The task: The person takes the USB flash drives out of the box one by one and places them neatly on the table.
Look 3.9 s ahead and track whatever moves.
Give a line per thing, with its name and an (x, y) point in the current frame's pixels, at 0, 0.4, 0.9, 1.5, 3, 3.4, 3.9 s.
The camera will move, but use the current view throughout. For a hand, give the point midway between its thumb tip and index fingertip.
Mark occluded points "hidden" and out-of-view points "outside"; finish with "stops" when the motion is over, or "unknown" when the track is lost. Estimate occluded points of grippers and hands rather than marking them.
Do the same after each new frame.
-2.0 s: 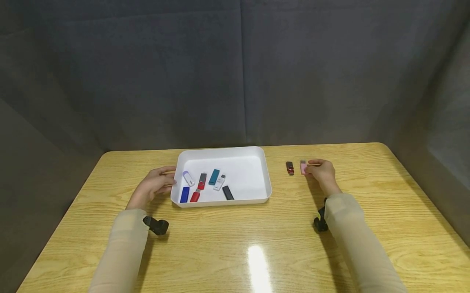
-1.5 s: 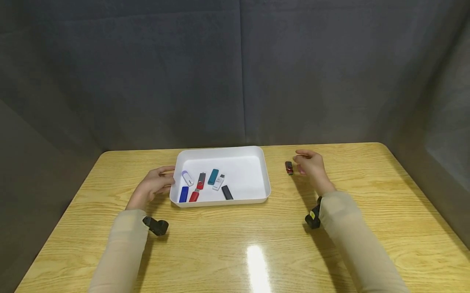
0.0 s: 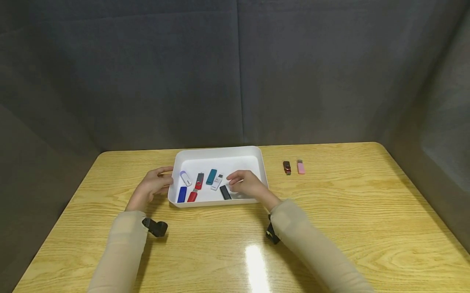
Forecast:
black USB flash drive: (225, 193) (225, 193) (224, 192) (225, 191) (228, 184) (231, 178) (241, 164)
right hand: (230, 182) (229, 184) (227, 187) (228, 189) (229, 177) (234, 171) (244, 158)

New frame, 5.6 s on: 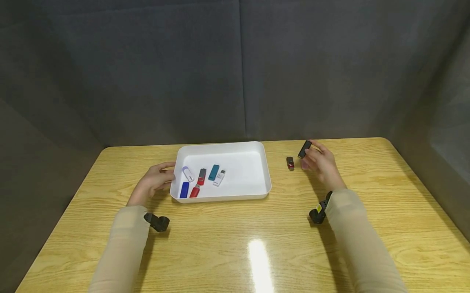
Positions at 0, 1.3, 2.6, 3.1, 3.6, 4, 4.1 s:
black USB flash drive: (305, 149) (318, 155) (317, 162) stops
right hand: (305, 145) (317, 152) (316, 158) (317, 158) (319, 157) (314, 152) (310, 151)

